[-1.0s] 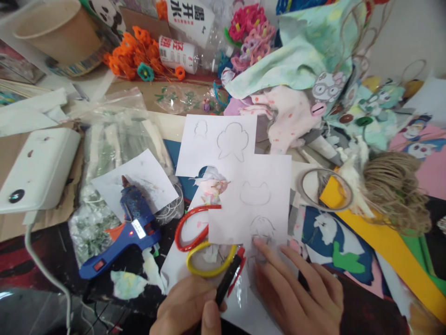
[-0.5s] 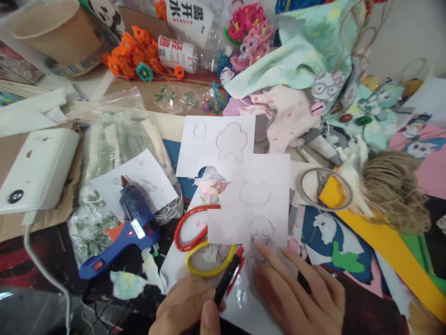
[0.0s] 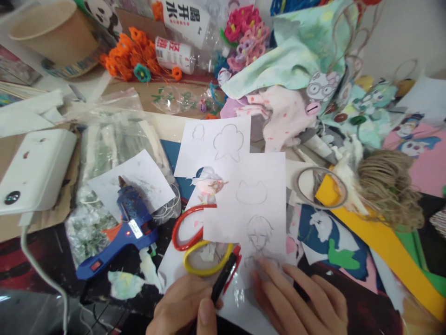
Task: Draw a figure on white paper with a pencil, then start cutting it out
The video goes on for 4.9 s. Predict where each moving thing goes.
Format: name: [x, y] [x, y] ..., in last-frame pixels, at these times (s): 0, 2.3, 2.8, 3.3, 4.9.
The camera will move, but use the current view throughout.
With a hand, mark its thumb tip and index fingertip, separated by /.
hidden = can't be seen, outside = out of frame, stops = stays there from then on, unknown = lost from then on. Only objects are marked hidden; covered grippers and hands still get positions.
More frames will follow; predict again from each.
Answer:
white paper with pencil sketches: [233, 186] [236, 185] [235, 186] [235, 186] [255, 207]
right hand: [262, 276]/[265, 286] [256, 265]/[260, 273] [266, 265]/[273, 281] [263, 264]/[262, 268] [299, 253]/[297, 264]

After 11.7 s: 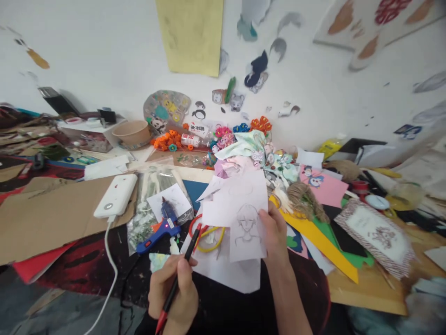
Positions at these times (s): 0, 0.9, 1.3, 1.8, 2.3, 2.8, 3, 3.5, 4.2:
white paper with pencil sketches: [237, 203] [236, 166] [226, 192] [225, 194] [225, 194] [225, 194] [225, 194] [225, 194] [219, 183]
black and red mechanical pencil: [183, 274] [154, 275] [187, 256] [210, 220] [204, 214] stops
right hand: [259, 209]/[263, 218] [260, 177]/[266, 186] [244, 203]/[246, 210] [276, 222]/[274, 220] [284, 234]/[286, 233] [283, 251]/[285, 275] [288, 248]/[288, 271] [273, 236]/[271, 234] [249, 222]/[242, 219]

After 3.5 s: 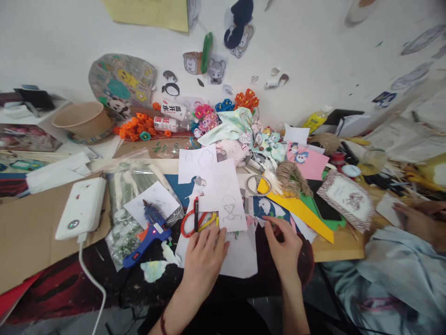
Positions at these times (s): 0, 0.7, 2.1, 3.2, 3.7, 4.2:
white paper with pencil sketches: [215, 185] [206, 176] [205, 183] [206, 174] stops
black and red mechanical pencil: [196, 218] [196, 218] [257, 239] [249, 213] [245, 209] [241, 205]
left hand: [225, 238]/[225, 229] [206, 219]/[207, 217] [225, 240]/[227, 231] [229, 224]/[229, 214] [227, 221]/[229, 214] [225, 222]/[229, 214]
right hand: [267, 222]/[264, 220] [242, 213]/[235, 211] [245, 230]/[239, 227] [235, 205]/[239, 214] unknown

